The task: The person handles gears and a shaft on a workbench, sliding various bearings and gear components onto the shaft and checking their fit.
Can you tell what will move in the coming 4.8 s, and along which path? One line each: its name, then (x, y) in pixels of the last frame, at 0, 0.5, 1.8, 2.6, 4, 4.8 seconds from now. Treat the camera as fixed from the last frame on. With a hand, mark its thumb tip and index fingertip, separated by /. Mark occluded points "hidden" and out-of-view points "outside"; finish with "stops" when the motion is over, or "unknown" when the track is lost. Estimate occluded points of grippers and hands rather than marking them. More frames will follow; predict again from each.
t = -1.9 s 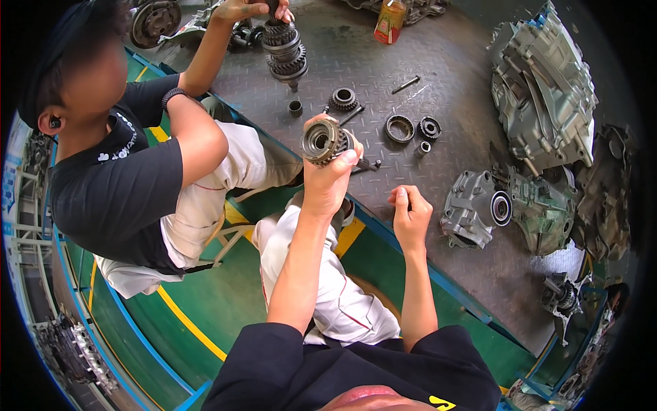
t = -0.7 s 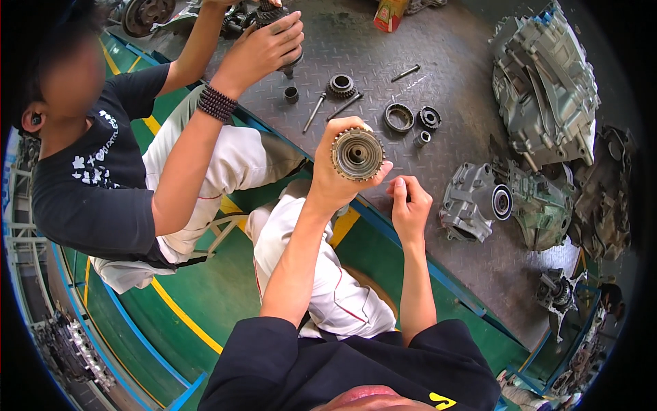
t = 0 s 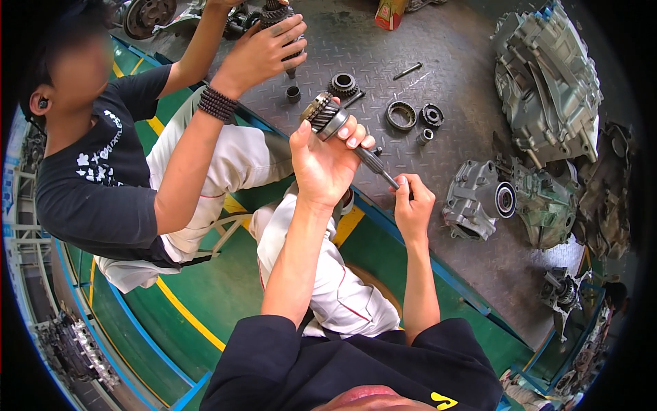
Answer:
steel input shaft with helical gear: (347, 135) (350, 132) (355, 131) (296, 125) (343, 155) (365, 135)
thin brass synchronizer ring: (316, 108) (318, 104) (346, 118) (279, 109) (374, 154) (390, 138)
flat black metal tool: (363, 158) (363, 158) (363, 158) (363, 158) hidden (410, 173)
left hand: (300, 121)/(339, 101) (296, 119)/(339, 98) (330, 133)/(362, 105) (259, 118)/(290, 103) (353, 160)/(353, 146) (379, 151)/(367, 124)
right hand: (399, 177)/(397, 181) (400, 177)/(397, 180) (399, 179)/(396, 181) (383, 177)/(382, 166) (394, 190)/(398, 180) (415, 183)/(418, 176)

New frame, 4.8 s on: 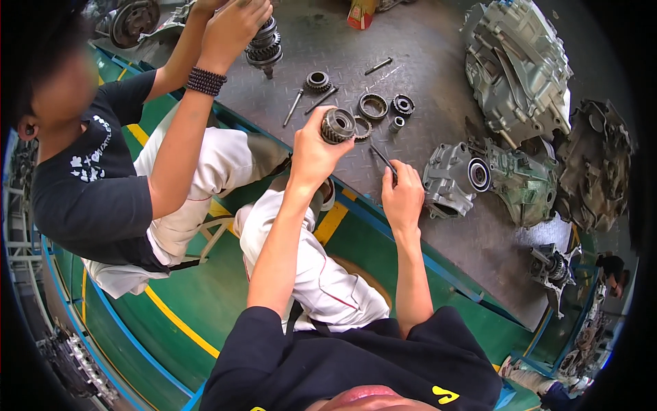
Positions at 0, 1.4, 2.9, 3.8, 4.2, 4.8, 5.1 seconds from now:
steel input shaft with helical gear: (338, 125) (360, 161) (364, 158) (340, 147) (330, 124) (304, 114) (306, 113)
flat black metal tool: (384, 159) hidden hidden (397, 155) stops
left hand: (352, 139)/(339, 115) (371, 169)/(370, 135) (367, 160)/(372, 132) (368, 159)/(349, 122) (359, 132)/(339, 108) (328, 114)/(310, 97) (333, 116)/(315, 99)
right hand: (390, 169)/(393, 162) (361, 182)/(367, 163) (361, 175)/(368, 156) (381, 181)/(380, 172) (378, 182)/(377, 178) (361, 143)/(375, 128) (349, 132)/(367, 117)

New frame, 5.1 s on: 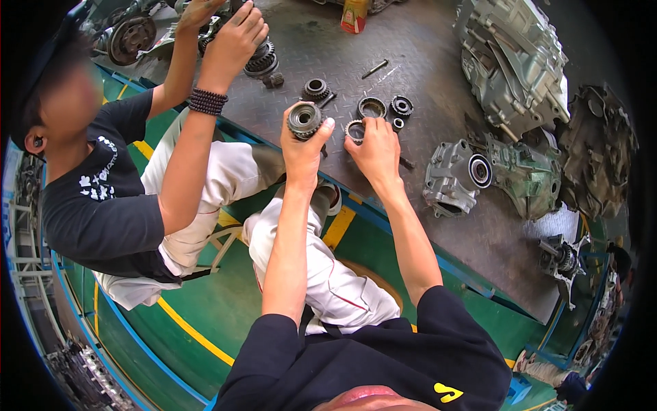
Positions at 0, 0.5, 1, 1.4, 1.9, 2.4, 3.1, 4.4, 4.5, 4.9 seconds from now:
steel input shaft with helical gear: (305, 122) (325, 121) (333, 121) (338, 124) (339, 123) (333, 128) (318, 121) (287, 118) stops
thin brass synchronizer ring: (356, 130) (315, 114) (318, 113) (329, 102) (330, 121) (328, 125) (326, 118) (287, 111) (281, 112) (281, 112)
left hand: (332, 123)/(313, 107) (348, 126)/(331, 104) (355, 129)/(339, 107) (362, 134)/(345, 109) (358, 128)/(346, 107) (356, 139)/(344, 115) (340, 125)/(325, 109) (314, 116)/(295, 107) (309, 116)/(291, 109) (308, 115)/(291, 109)
right hand: (350, 137)/(366, 121) (327, 134)/(335, 91) (336, 132)/(334, 89) (347, 118)/(336, 85) (328, 137)/(338, 98) (330, 145)/(326, 104) (310, 138)/(326, 104) (414, 96)/(411, 86) (413, 90)/(414, 85) (373, 111)/(379, 99)

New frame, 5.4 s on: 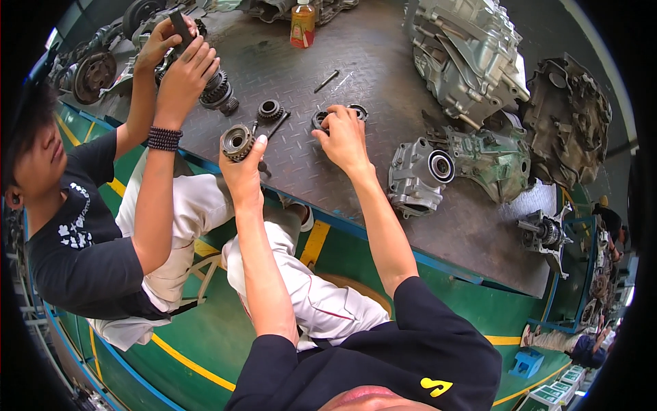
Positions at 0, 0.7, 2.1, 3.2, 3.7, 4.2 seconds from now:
steel input shaft with helical gear: (239, 145) (249, 143) (259, 140) (264, 153) (262, 140) (269, 140)
thin brass synchronizer ring: (236, 140) (246, 139) (258, 136) hidden (261, 135) (268, 136)
dark splined synchronizer hub: (357, 112) (353, 109) (281, 127) (255, 144) (317, 75) (289, 87)
dark steel synchronizer sleeve ring: (324, 122) (319, 135) stops
left hand: (264, 138)/(247, 134) (274, 140)/(256, 133) (284, 140)/(266, 127) (289, 150)/(280, 128) (286, 144)/(271, 133) (291, 145)/(275, 130)
right hand: (316, 135)/(324, 127) (343, 111)/(360, 101) (294, 124)/(280, 96) (269, 160)/(251, 110) (348, 56)/(308, 49) (302, 85)/(291, 70)

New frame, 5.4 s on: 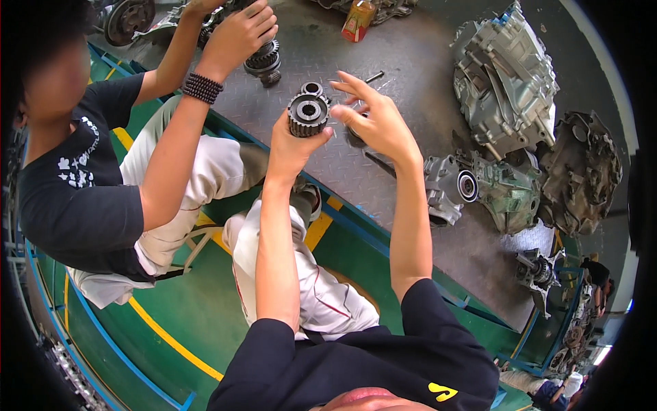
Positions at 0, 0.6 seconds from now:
dark steel synchronizer sleeve ring: (355, 136) (360, 100)
right hand: (332, 124)/(336, 84) (389, 87)/(348, 85)

